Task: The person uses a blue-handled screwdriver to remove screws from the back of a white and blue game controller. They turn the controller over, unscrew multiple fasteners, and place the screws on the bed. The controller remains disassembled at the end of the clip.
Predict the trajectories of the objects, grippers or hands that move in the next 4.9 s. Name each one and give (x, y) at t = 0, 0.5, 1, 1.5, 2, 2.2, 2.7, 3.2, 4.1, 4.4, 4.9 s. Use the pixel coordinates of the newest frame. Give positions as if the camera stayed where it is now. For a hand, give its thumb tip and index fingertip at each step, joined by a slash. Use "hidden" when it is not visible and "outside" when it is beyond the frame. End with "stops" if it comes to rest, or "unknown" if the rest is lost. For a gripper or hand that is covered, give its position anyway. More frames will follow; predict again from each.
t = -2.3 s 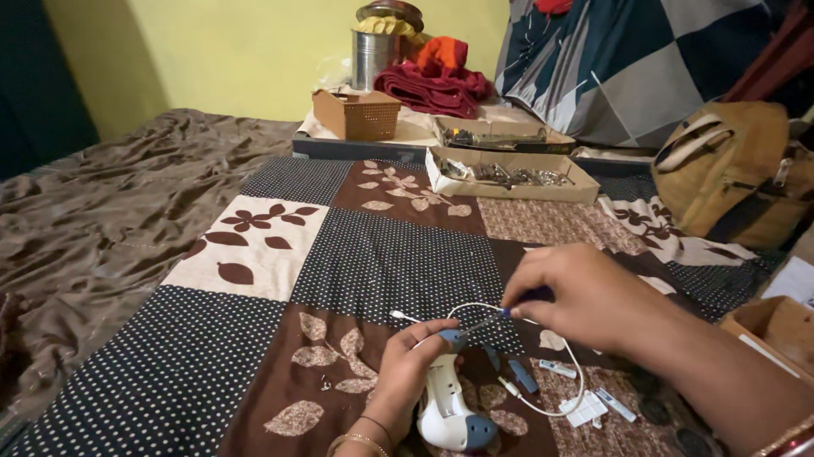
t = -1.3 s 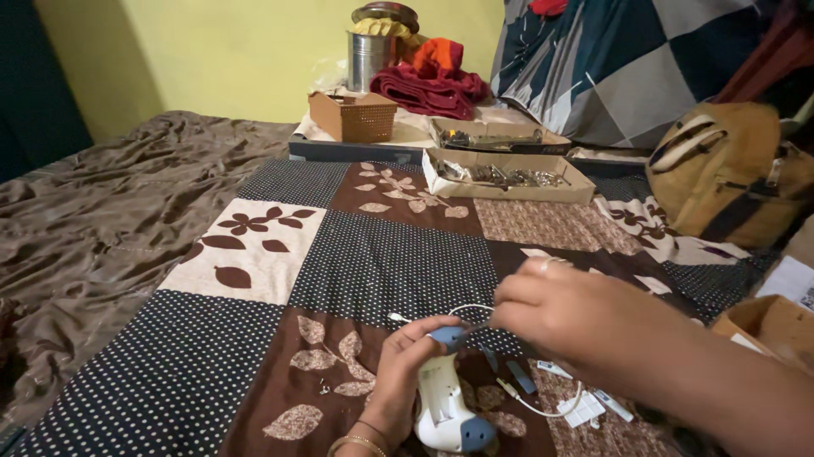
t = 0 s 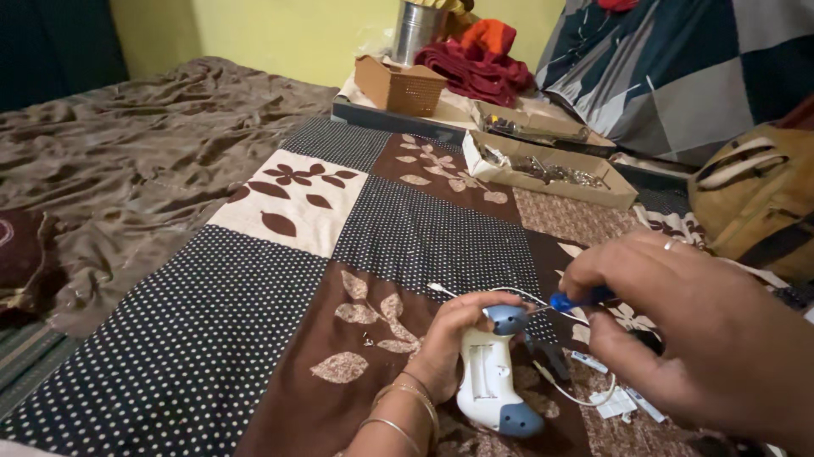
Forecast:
blue-handled screwdriver: (563, 301) (550, 300) (537, 310) (518, 318) (536, 312) (538, 317) (539, 317) (543, 318) (550, 320) (539, 320) hidden
left hand: (482, 313)/(518, 301) (478, 321)/(516, 303) (482, 323)/(519, 304) (483, 320)/(516, 303) (488, 324)/(516, 307) stops
right hand: (595, 331)/(582, 288) (584, 321)/(567, 289) (568, 338)/(554, 302) (561, 362)/(527, 316) (555, 335)/(568, 316) (542, 320)/(579, 314) (572, 341)/(557, 317) (576, 354)/(558, 337) (600, 363)/(589, 330) (606, 383)/(574, 342) (589, 361)/(560, 337)

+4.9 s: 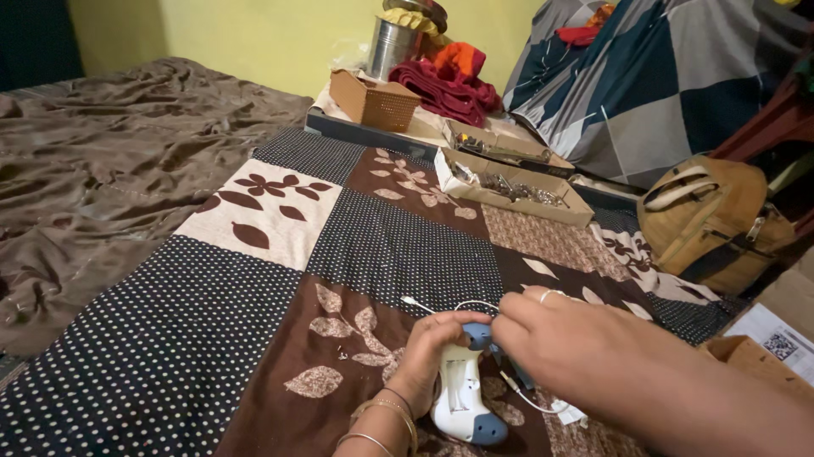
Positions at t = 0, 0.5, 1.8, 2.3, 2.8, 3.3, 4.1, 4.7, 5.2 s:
left hand: (459, 336)/(488, 321) (466, 338)/(489, 321) (477, 340)/(487, 327) (474, 341)/(485, 326) (474, 342)/(487, 329) (473, 346)/(487, 336) (477, 351)/(490, 338) (474, 347)/(486, 336) (477, 343)/(487, 335)
right hand: (548, 369)/(522, 347) (550, 349)/(520, 319) (531, 337)/(554, 340) (546, 357)/(546, 345) (521, 318)/(520, 315) (530, 338)/(528, 327) (533, 331)/(530, 326) (545, 353)/(527, 346) (517, 344)/(512, 332)

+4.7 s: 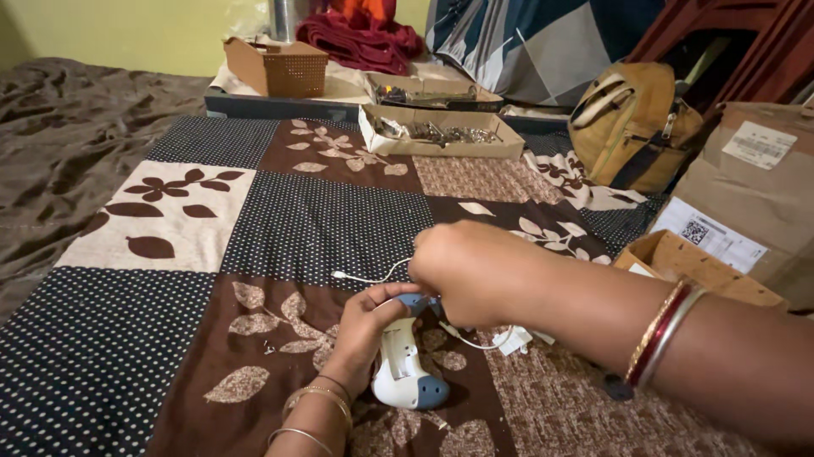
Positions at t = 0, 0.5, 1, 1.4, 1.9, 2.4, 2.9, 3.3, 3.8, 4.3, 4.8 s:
white and blue game controller: (402, 355) (401, 356) (403, 355) (403, 356) (403, 342) (409, 345) (418, 339) (419, 341) (419, 339) (418, 338) (411, 330)
blue-handled screwdriver: hidden hidden (432, 294) (437, 289) (444, 281) (446, 287) (471, 284) (472, 285) (473, 288) (469, 286) (474, 292)
left hand: (406, 306)/(419, 292) (408, 301)/(419, 290) (409, 307)/(419, 291) (407, 306)/(419, 293) (406, 298)/(417, 278) (413, 307)/(414, 275) (434, 318)/(439, 287) (436, 320)/(439, 286) (436, 315)/(440, 285) (419, 286)/(440, 289) (428, 301)/(431, 276)
right hand: (460, 299)/(443, 295) (433, 297)/(427, 285) (445, 266)/(447, 262) (461, 292)/(449, 291) (464, 279)/(473, 270) (429, 317)/(425, 287) (446, 319)/(450, 291) (448, 320)/(453, 291) (458, 313)/(454, 289) (456, 305)/(444, 288) (477, 295)/(461, 277)

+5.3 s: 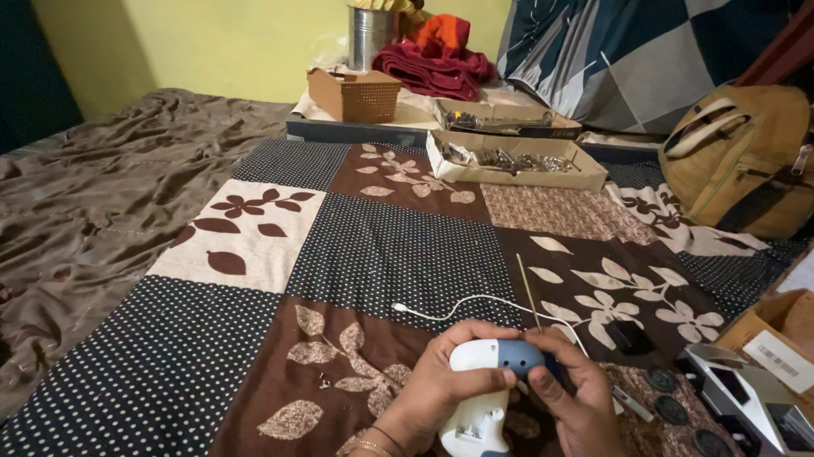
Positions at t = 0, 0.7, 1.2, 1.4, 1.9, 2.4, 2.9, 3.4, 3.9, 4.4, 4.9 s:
blue-handled screwdriver: (543, 343) (574, 355) (635, 321) (622, 314) (565, 342) (546, 340) (544, 343) (558, 332) (549, 339) (536, 335) (525, 339)
left hand: (509, 377)/(512, 340) (504, 371)/(506, 331) (497, 365)/(497, 329) (496, 367)/(497, 330) (498, 367)/(498, 331) (496, 363)/(494, 329) (492, 365)/(491, 334) (494, 369)/(490, 341) stops
right hand: (538, 366)/(525, 342) (600, 374)/(563, 323) (609, 334)/(595, 325) (593, 332)/(589, 329) (532, 357)/(537, 354) (529, 366)/(530, 341) (520, 365)/(517, 346) (514, 333)/(551, 346) (514, 363)/(531, 328) (548, 346)/(558, 332) (519, 320)/(545, 305)

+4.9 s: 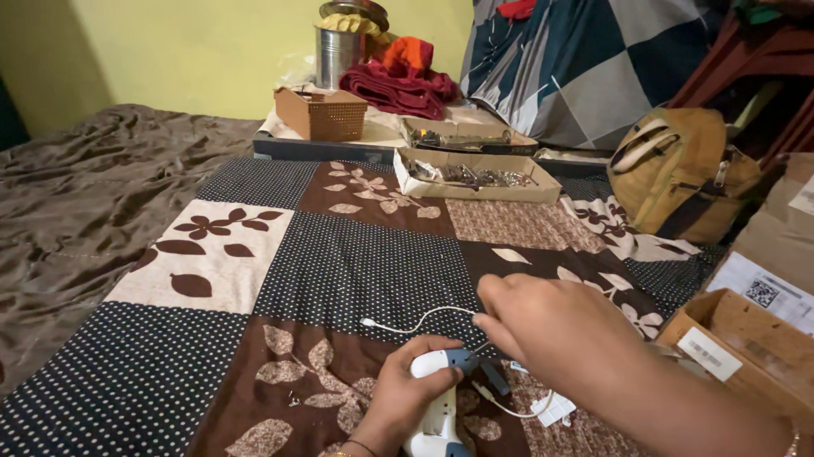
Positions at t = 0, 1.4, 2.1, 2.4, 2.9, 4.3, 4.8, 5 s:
white and blue game controller: (438, 405) (438, 406) (439, 407) (442, 408) (440, 408) (439, 411) (438, 377) (437, 378)
blue-handled screwdriver: (486, 345) (498, 332) (500, 331) (507, 330) (486, 352) (485, 349) (518, 310) (486, 319)
left hand: (457, 375)/(460, 350) (458, 371)/(457, 352) (458, 372)/(456, 354) (459, 373)/(458, 354) (459, 374)/(459, 354) (459, 373)/(458, 354) (426, 344)/(434, 320) (430, 342)/(438, 317)
right hand: (480, 328)/(503, 313) (503, 350)/(492, 328) (511, 346)/(494, 328) (502, 345)/(517, 330) (503, 358)/(513, 350) (495, 337)/(488, 337) (525, 316)/(529, 309) (487, 340)/(477, 326)

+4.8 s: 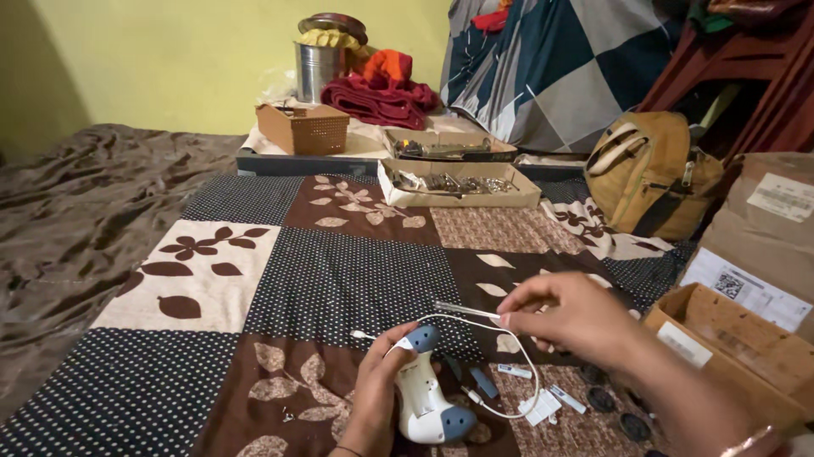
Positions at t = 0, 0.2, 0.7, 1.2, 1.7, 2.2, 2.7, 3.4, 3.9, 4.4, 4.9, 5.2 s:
white and blue game controller: (424, 387) (423, 389) (435, 389) (439, 389) (443, 390) (439, 390) (437, 389) (435, 325) (432, 319) stops
blue-handled screwdriver: (499, 316) (469, 326) (459, 327) (459, 319) (464, 318) (474, 328) (478, 331) (479, 354) (483, 336) (482, 315) stops
left hand: (411, 355)/(418, 330) (414, 352)/(422, 327) (437, 369)/(433, 339) (444, 370)/(438, 338) (448, 375)/(443, 341) (442, 355)/(444, 339) (430, 336)/(440, 327) (430, 350)/(401, 309) (420, 351)/(381, 297) (425, 354)/(389, 302) (416, 351)/(394, 305) (423, 348)/(404, 311)
right hand: (505, 321)/(510, 314) (470, 347)/(461, 334) (455, 365)/(449, 333) (462, 365)/(452, 338) (465, 359)/(455, 335) (465, 364)/(456, 339) (462, 353)/(452, 334) (468, 337)/(471, 313) (471, 336)/(470, 314) (479, 329)/(471, 313) stops

